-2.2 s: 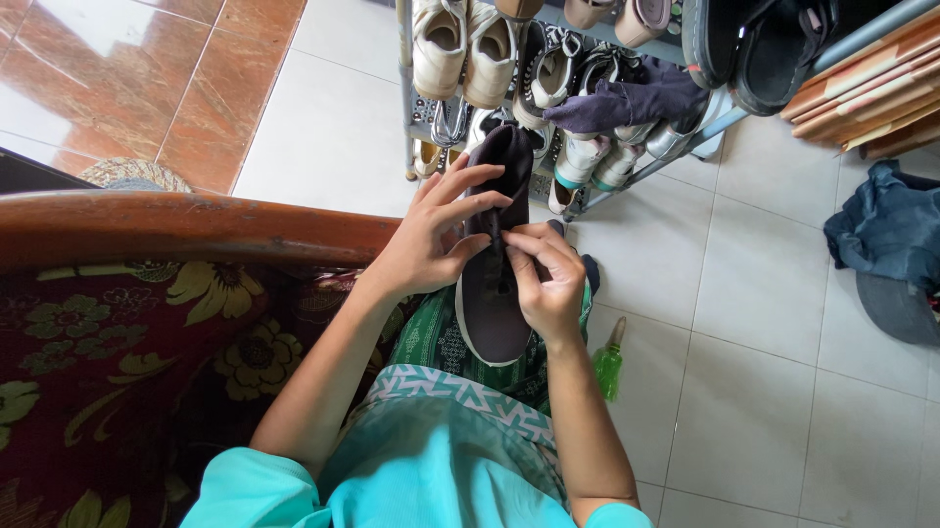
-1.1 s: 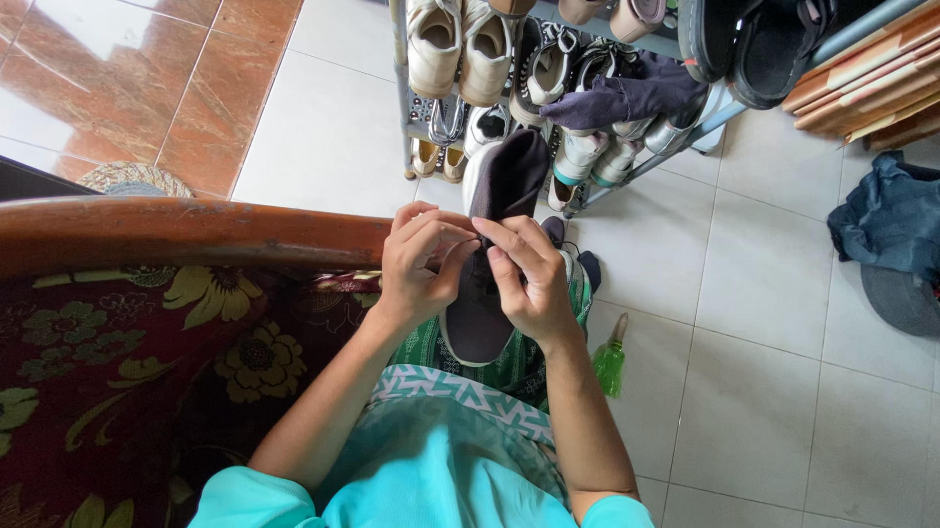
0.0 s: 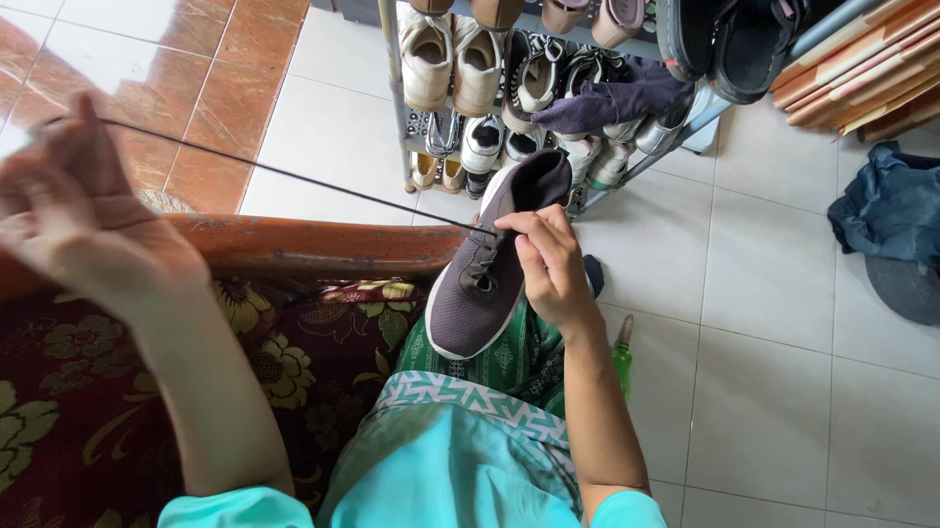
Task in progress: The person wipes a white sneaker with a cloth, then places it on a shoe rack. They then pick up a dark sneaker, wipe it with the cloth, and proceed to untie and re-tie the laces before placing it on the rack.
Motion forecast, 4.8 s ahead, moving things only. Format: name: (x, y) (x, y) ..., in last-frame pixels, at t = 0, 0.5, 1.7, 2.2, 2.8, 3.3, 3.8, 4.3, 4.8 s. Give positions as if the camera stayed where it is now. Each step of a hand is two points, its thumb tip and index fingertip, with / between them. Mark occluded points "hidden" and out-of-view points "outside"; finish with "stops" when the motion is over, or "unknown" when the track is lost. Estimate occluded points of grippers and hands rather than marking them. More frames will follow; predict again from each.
dark gray sneaker with white sole and black laces: (496, 252) (506, 259) (471, 270) (477, 302) (497, 305) (457, 253) (427, 290) (417, 301) (412, 306)
left hand: (40, 148)/(48, 139) (510, 296)/(493, 221) (418, 290)/(406, 287) (451, 340)/(438, 338) (488, 381)/(497, 371) (439, 252)/(443, 253) (398, 331)/(406, 279) (424, 344)/(399, 308) (406, 356)/(405, 345)
right hand: (520, 240)/(501, 225) (531, 249)/(499, 204) (498, 251)/(491, 242) (464, 301)/(471, 289) (528, 303)/(505, 299) (697, 309)/(634, 313) outside/(834, 387) (507, 346)/(477, 338) (433, 336)/(428, 332)

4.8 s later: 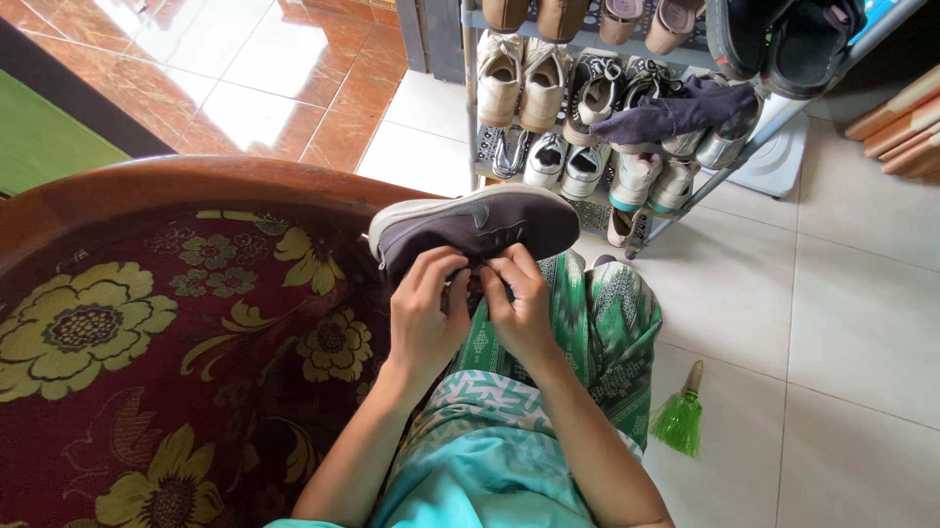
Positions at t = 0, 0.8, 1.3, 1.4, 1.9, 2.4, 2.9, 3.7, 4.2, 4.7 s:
dark gray sneaker with white sole and black laces: (470, 235) (484, 226) (477, 227) (478, 229) (479, 233) (477, 234) (472, 240) (463, 229) (450, 217) (448, 212)
left hand: (462, 272)/(461, 259) (465, 230)/(475, 217) (450, 256)/(469, 239) (453, 262)/(472, 243) (452, 266)/(466, 245) (465, 249)/(460, 247) (308, 205)/(328, 214) (324, 245)/(295, 250) (440, 258)/(436, 223) (423, 239)/(420, 233)
right hand: (486, 271)/(482, 270) (495, 251)/(494, 258) (492, 257)/(493, 271) (491, 262)/(490, 273) (476, 263)/(481, 269) (471, 265)/(478, 267) (473, 265)/(498, 234) (484, 243)/(500, 196) (468, 250)/(484, 202) (485, 260)/(488, 227)

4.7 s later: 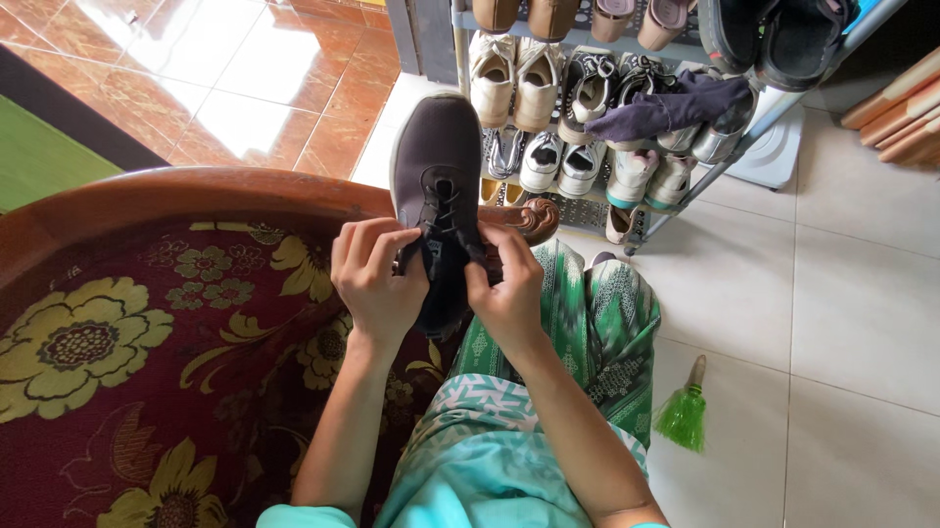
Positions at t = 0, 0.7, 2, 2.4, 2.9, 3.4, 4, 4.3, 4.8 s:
dark gray sneaker with white sole and black laces: (439, 213) (456, 197) (465, 220) (467, 227) (469, 224) (466, 225) (467, 222) (464, 229) (459, 228)
left hand: (415, 241)/(412, 235) (424, 216)/(423, 214) (420, 197)/(444, 192) (421, 213)/(430, 219) (438, 231)/(443, 227) (441, 245)/(444, 242) (454, 226)/(451, 204) (384, 172)/(382, 164) (29, 165)/(17, 149)
right hand: (479, 261)/(481, 228) (470, 274)/(484, 270) (929, 366)/(931, 346) (565, 278)/(566, 264) (461, 251)/(465, 243) (462, 251)/(477, 253) (453, 240)/(460, 221) (480, 231)/(472, 216) (498, 225)/(490, 202)

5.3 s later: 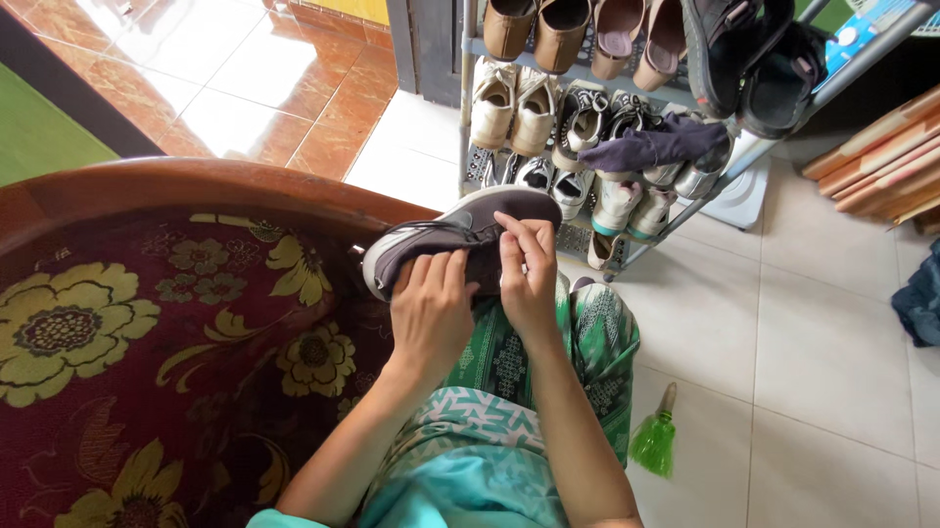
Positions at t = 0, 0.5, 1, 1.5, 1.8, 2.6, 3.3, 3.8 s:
dark gray sneaker with white sole and black laces: (460, 242) (471, 247) (474, 242) (480, 217) (514, 125) outside outside outside
left hand: (478, 285)/(467, 250) (467, 280)/(483, 267) (471, 273)/(487, 243) (474, 239)/(505, 192) (530, 148)/(517, 113) outside outside outside
right hand: (504, 234)/(495, 215) (500, 230)/(496, 227) (513, 220)/(508, 218) (511, 179)/(517, 161) (573, 111)/(574, 85) outside (802, 13)/outside outside

